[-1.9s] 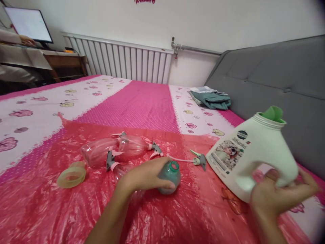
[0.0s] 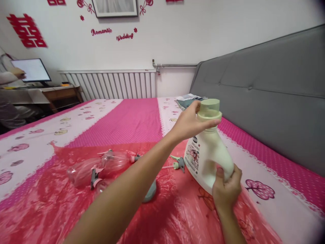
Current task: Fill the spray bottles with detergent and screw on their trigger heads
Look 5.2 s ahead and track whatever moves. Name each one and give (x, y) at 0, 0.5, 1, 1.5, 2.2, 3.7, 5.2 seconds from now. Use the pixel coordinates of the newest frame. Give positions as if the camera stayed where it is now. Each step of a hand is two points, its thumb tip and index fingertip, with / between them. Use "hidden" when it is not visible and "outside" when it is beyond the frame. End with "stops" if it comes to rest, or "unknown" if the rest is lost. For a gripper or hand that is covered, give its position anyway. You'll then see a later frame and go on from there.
translucent green detergent cap: (209, 110) (202, 111) (202, 121) (201, 121) (203, 123) stops
grey and green trigger head: (179, 163) (179, 163) (179, 163) (179, 163) (179, 163) (179, 163) (171, 153)
left hand: (222, 120)/(210, 107) (216, 124)/(203, 110) (210, 135)/(204, 119) (213, 134)/(207, 122) (206, 139)/(208, 110) (134, 166)/(141, 165) (134, 181)/(139, 171)
right hand: (219, 167)/(228, 163) (219, 171)/(229, 166) (217, 171)/(226, 166) (218, 171)/(226, 166) (218, 172)/(228, 167) (217, 173)/(243, 163) (168, 162)/(169, 155)

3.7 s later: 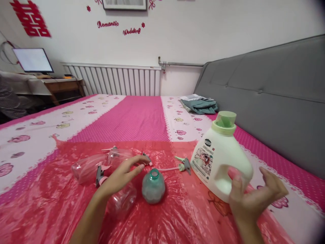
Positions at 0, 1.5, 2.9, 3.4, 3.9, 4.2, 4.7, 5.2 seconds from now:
grey and green trigger head: (184, 165) (181, 152) (160, 147) (159, 166) (160, 166) (159, 167) (160, 165) (161, 163)
left hand: (146, 164)/(151, 162) (145, 179)/(150, 169) (157, 194)/(154, 172) (157, 193)/(157, 175) (158, 205)/(159, 172) (157, 204)/(160, 174) (157, 200)/(158, 171) (159, 202)/(157, 173)
right hand: (236, 176)/(266, 167) (179, 161)/(179, 154) (163, 160)/(174, 154) (158, 171)/(163, 149) (155, 177)/(152, 165) (157, 176)/(155, 165) (156, 174)/(156, 164) (152, 174)/(160, 169)

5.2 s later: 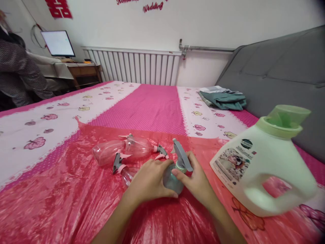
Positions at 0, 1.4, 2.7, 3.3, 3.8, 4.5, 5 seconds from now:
grey and green trigger head: (181, 157) (176, 160) (175, 161) (178, 159) (175, 161) (181, 159) (182, 161)
left hand: (176, 198)/(175, 166) (171, 167)/(171, 163) (172, 173)/(181, 161) (177, 173)/(171, 158) (174, 169)/(170, 162) (176, 183)/(176, 165) (175, 183)/(176, 165)
right hand: (172, 168)/(179, 163) (169, 170)/(177, 165) (177, 167)/(183, 147) (177, 164)/(179, 165) (173, 165)/(171, 168) (180, 163)/(180, 162) (178, 168)/(180, 162)

